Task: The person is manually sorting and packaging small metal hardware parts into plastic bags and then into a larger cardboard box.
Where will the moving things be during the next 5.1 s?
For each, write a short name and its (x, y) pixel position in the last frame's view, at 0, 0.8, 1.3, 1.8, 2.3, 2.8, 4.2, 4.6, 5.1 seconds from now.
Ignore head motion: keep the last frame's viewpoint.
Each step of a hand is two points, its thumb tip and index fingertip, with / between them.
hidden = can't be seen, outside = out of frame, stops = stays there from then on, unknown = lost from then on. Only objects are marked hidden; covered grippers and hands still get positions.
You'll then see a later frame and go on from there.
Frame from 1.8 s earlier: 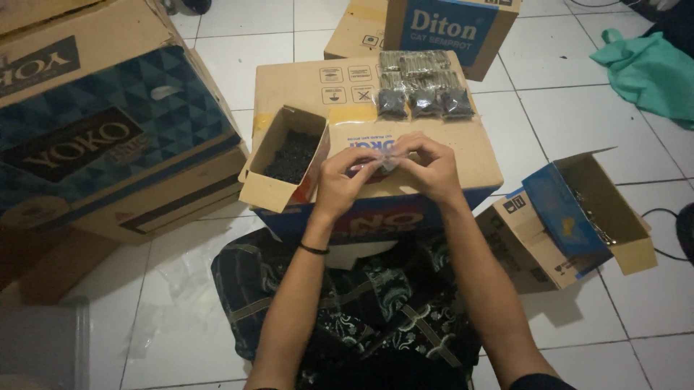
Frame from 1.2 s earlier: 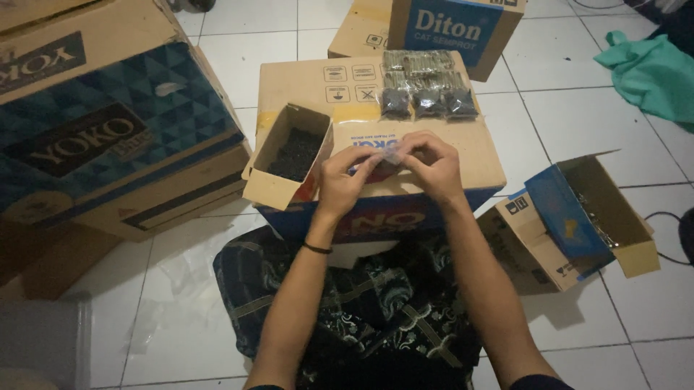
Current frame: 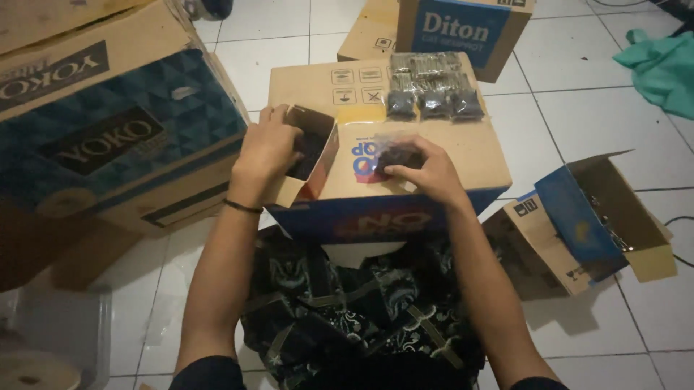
clear plastic bag of black parts: (398, 158) (397, 157) (399, 156) (402, 158) (398, 155) (394, 155) (378, 126) stops
left hand: (299, 158)/(300, 145) (301, 142)/(297, 143) (375, 129)/(370, 130) (399, 151)/(394, 141) (318, 119)/(312, 117) (307, 144)/(311, 131) (322, 123)/(314, 115) (375, 91)/(366, 84) (363, 107)/(357, 104)
right hand: (385, 171)/(392, 142) (385, 170)/(392, 142) (384, 171)/(390, 142) (385, 169)/(390, 142) (383, 171)/(387, 143) (384, 169)/(389, 141) (366, 144)/(369, 118) (368, 138)/(368, 120) (365, 145)/(368, 118)

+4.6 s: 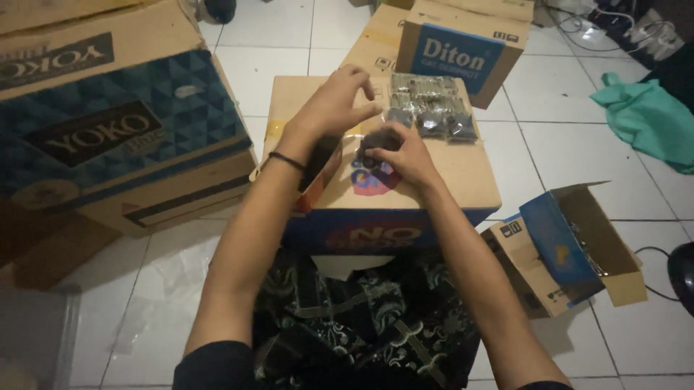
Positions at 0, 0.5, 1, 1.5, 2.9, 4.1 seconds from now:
clear plastic bag of black parts: (378, 141) (378, 144) (380, 143) (378, 146) (393, 181) (403, 159)
left hand: (378, 108)/(371, 101) (366, 122)/(359, 119) (364, 138)/(355, 133) (347, 123)/(345, 125) (390, 162)/(394, 153) (399, 172)/(394, 149)
right hand: (368, 152)/(369, 136) (365, 159)/(369, 133) (367, 158)/(370, 132) (365, 161)/(369, 135) (406, 163)/(407, 162) (407, 159)/(412, 151)

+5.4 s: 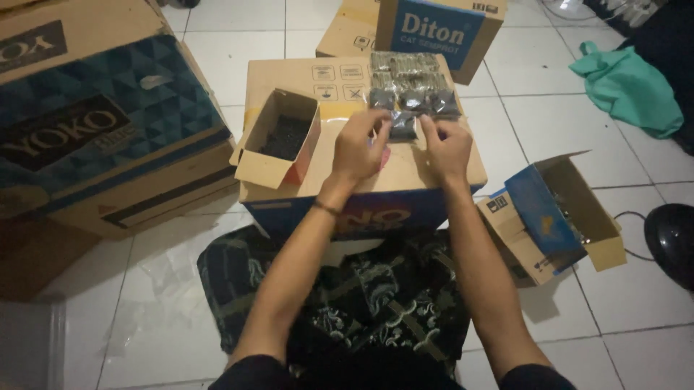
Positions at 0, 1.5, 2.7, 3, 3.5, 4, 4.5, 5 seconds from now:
empty clear plastic bag: hidden (154, 255) (212, 267) (337, 237) (373, 232) (362, 224) (368, 224) (379, 242)
left hand: (393, 124)/(393, 115) (184, 272)/(164, 256) (198, 264)/(189, 256) (336, 223)/(326, 210) (355, 233)/(360, 231) (350, 222)/(348, 223) (375, 252)/(370, 239) (356, 255)/(364, 243)
right hand: (422, 118)/(427, 140) (437, 135)/(442, 144) (418, 122)/(420, 131) (331, 259)/(338, 185) (351, 240)/(357, 192) (349, 227)/(353, 188) (348, 236)/(347, 201) (360, 263)/(345, 239)

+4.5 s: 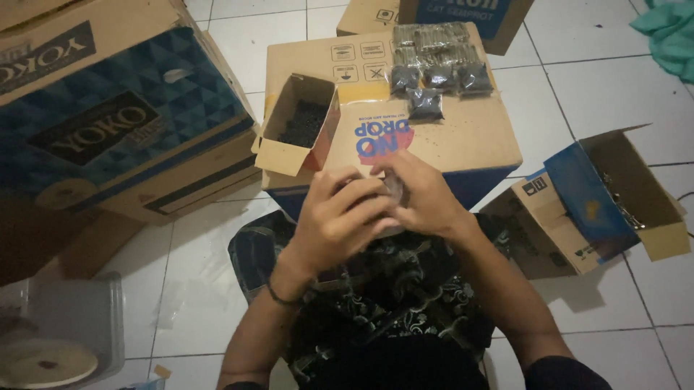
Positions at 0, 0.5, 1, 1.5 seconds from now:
empty clear plastic bag: (390, 190) (402, 207) (393, 217) (390, 215)
left hand: (397, 217)/(392, 204) (378, 220)/(385, 208) (373, 225)/(383, 222) (372, 227)/(377, 215)
right hand: (372, 204)/(371, 168) (384, 231)/(369, 207) (379, 238)/(362, 203) (373, 237)/(364, 217)

